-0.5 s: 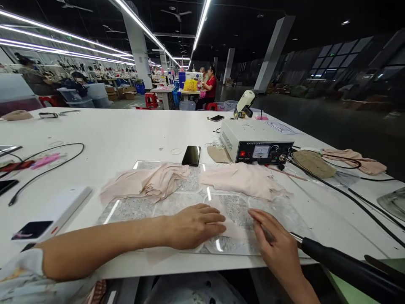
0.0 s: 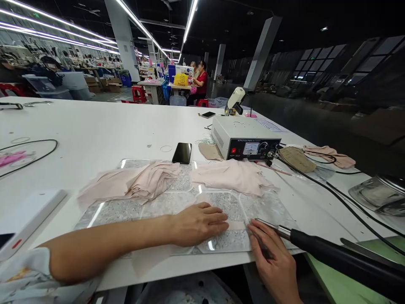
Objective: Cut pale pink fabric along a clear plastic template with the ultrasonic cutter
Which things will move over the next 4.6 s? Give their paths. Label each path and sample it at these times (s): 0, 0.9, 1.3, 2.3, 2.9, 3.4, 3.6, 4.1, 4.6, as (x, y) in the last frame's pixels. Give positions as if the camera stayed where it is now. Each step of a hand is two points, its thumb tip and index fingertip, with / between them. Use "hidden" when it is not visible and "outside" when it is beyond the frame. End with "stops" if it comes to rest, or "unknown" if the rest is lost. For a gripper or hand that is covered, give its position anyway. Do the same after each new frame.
black-handled ultrasonic cutter: (339, 258) (339, 258) (324, 245) (302, 225) (302, 221) (294, 215) (293, 212) (284, 211) (295, 218)

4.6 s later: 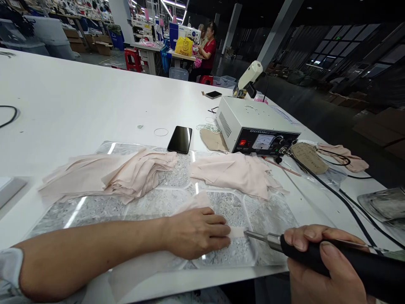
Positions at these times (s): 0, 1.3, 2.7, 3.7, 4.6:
black-handled ultrasonic cutter: (339, 261) (329, 260) (331, 269) (381, 268) (365, 256)
single pale pink fabric piece: (191, 231) (189, 232) (187, 232) (177, 236) (188, 222)
left hand: (220, 245)/(227, 242) (221, 245)/(228, 241) (222, 244)/(225, 239) (215, 234)/(224, 230) (211, 233)/(232, 229)
right hand: (319, 242)/(329, 243) (305, 240)/(316, 239) (303, 246)/(315, 249) (314, 231)/(320, 229) (312, 226)/(318, 225)

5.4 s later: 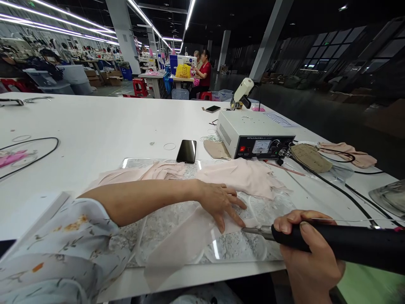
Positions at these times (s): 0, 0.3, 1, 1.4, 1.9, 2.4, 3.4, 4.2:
black-handled ultrasonic cutter: (332, 241) (327, 240) (312, 240) (307, 240) (307, 241) (323, 247) (350, 245) (339, 231)
single pale pink fabric piece: (199, 228) (199, 228) (197, 232) (197, 233) (196, 232) (213, 227) (221, 238) (217, 240)
left hand: (224, 233)/(243, 230) (225, 233)/(243, 230) (226, 235)/(243, 231) (225, 234)/(241, 232) (225, 235)/(241, 231) (219, 251)/(215, 234) (211, 249)/(221, 244) (219, 236)/(225, 232)
right hand: (298, 222)/(305, 221) (294, 222)/(300, 222) (282, 223)/(288, 224) (276, 224)/(281, 225) (276, 224)/(283, 227) (301, 230)/(306, 231) (315, 224)/(317, 222) (303, 211)/(305, 210)

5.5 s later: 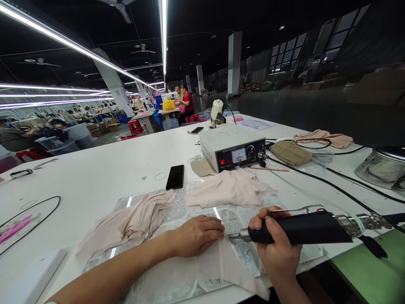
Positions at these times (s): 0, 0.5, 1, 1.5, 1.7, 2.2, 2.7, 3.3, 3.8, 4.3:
black-handled ultrasonic cutter: (296, 229) (297, 229) (299, 230) (299, 233) (299, 234) (300, 235) (303, 239) (304, 242) (305, 243) (306, 246)
left hand: (218, 240)/(225, 241) (218, 240)/(224, 243) (218, 239)/(224, 240) (218, 238)/(226, 240) (218, 238)/(224, 241) (217, 237)/(226, 240) (216, 239)/(228, 240) (214, 237)/(228, 239) (214, 235)/(229, 233) (216, 235)/(227, 239)
right hand: (266, 216)/(271, 213) (266, 217)/(272, 215) (266, 217)/(273, 215) (265, 218)/(272, 216) (265, 217)/(273, 216) (265, 217)/(272, 217) (267, 219)/(273, 219) (269, 222)/(274, 220) (268, 221)/(275, 219) (269, 223)/(274, 222)

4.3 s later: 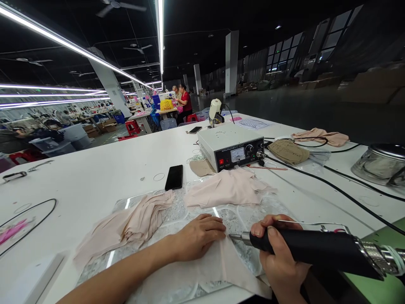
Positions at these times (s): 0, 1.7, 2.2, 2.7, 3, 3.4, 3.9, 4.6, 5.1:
black-handled ultrasonic cutter: (307, 248) (309, 254) (311, 251) (303, 247) (305, 250) (304, 248) (295, 237) (278, 224) (280, 226)
single pale pink fabric piece: (204, 267) (218, 270) (218, 261) (218, 264) (218, 264) (219, 263) (218, 262) (215, 256) (215, 255)
left hand: (216, 238)/(227, 241) (228, 246)/(228, 240) (225, 243)/(230, 243) (225, 245)/(231, 245) (225, 245)/(232, 245) (224, 245)/(232, 242) (224, 245)/(231, 242) (223, 240)/(230, 238) (223, 240)/(229, 237)
right hand: (269, 225)/(275, 224) (271, 226)/(277, 227) (276, 228)/(285, 225) (279, 230)/(288, 227) (281, 232)/(288, 230) (279, 230)/(286, 225) (268, 223)/(274, 218) (260, 219)/(269, 212) (260, 222)/(267, 218)

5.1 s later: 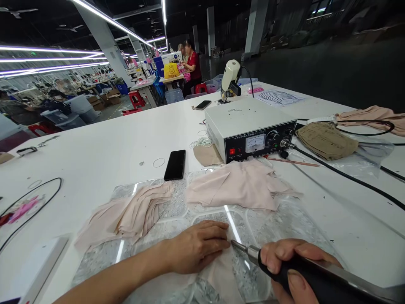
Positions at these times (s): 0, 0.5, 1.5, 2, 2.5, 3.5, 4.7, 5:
black-handled ultrasonic cutter: (316, 280) (321, 284) (335, 295) (338, 303) (331, 294) (335, 301) hidden hidden
single pale pink fabric piece: (213, 271) (212, 271) (213, 266) (217, 273) (216, 270) (216, 270) (213, 252) (214, 256)
left hand: (224, 254)/(232, 249) (223, 252)/(233, 249) (224, 246)/(226, 245) (232, 251)/(236, 244) (229, 246)/(229, 248) (229, 250)/(225, 249) (210, 267)/(221, 257) (208, 260)/(218, 261)
right hand: (282, 260)/(295, 261) (283, 260)/(300, 258) (293, 262)/(308, 258) (300, 271)/(316, 268) stops

